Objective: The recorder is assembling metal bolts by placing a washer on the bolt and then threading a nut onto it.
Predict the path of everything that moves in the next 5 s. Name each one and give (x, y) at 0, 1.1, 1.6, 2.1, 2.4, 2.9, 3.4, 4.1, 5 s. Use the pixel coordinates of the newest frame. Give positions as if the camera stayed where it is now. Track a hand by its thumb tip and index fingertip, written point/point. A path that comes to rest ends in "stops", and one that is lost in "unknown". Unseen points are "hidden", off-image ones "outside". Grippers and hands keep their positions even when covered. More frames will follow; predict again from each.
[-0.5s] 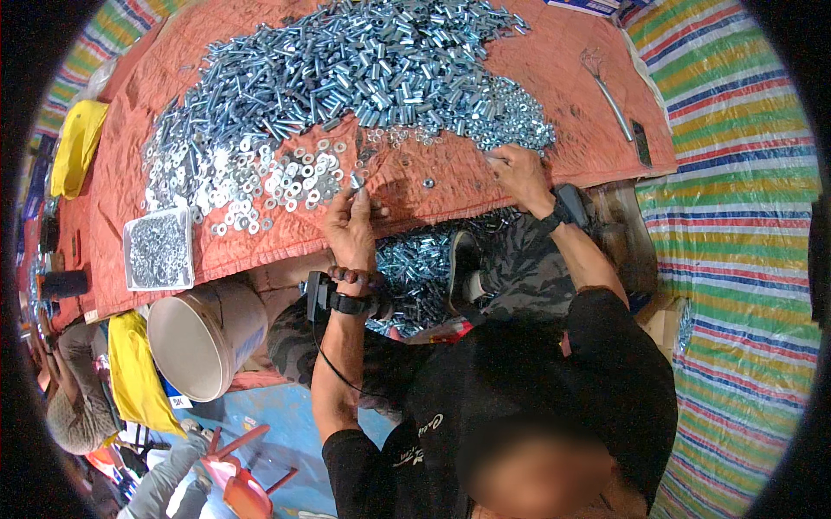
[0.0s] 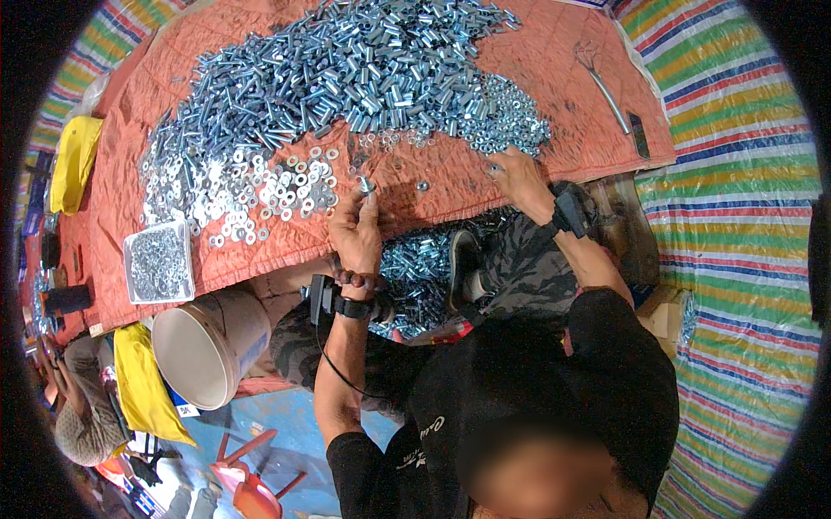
steel bolt with sleeve and washer: (366, 187) (399, 200) (407, 207) (403, 199) (390, 194) (380, 196) hidden hidden hidden
small steel hex nut: (495, 167) (404, 191) (410, 204) (408, 193) (394, 188) (384, 191) hidden hidden hidden
left hand: (373, 194)/(373, 186) (398, 208)/(397, 196) (409, 217)/(410, 211) (393, 211)/(395, 199) (390, 204)/(389, 192) (383, 208)/(381, 197) (397, 267)/(401, 256) (403, 209)/(397, 199) (352, 209)/(355, 207)
right hand: (494, 174)/(491, 159) (415, 196)/(404, 184) (424, 205)/(407, 196) (417, 187)/(422, 200) (428, 195)/(413, 185) (407, 212)/(410, 224) (328, 125)/(328, 120) (329, 126)/(341, 119) (348, 146)/(344, 139)

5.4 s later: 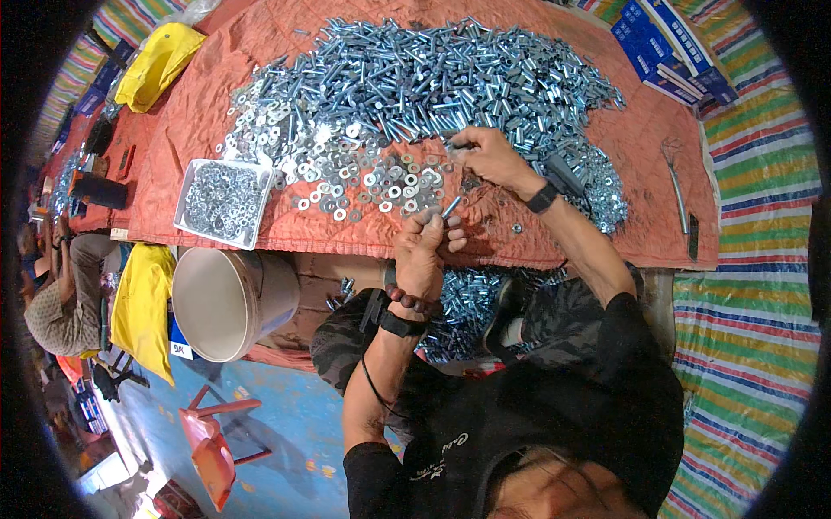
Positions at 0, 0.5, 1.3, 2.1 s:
bluish steel bolt: (449, 209) (460, 201) (472, 221) (459, 224)
shiny metal sleeve: (460, 145) (476, 180) hidden hidden
left hand: (438, 217)/(441, 210) (446, 211)/(453, 208) (467, 217)/(473, 227) (454, 224)/(471, 245)
right hand: (456, 153)/(455, 149) (491, 183)/(476, 176) (488, 223)/(485, 215) (511, 230)/(505, 224)

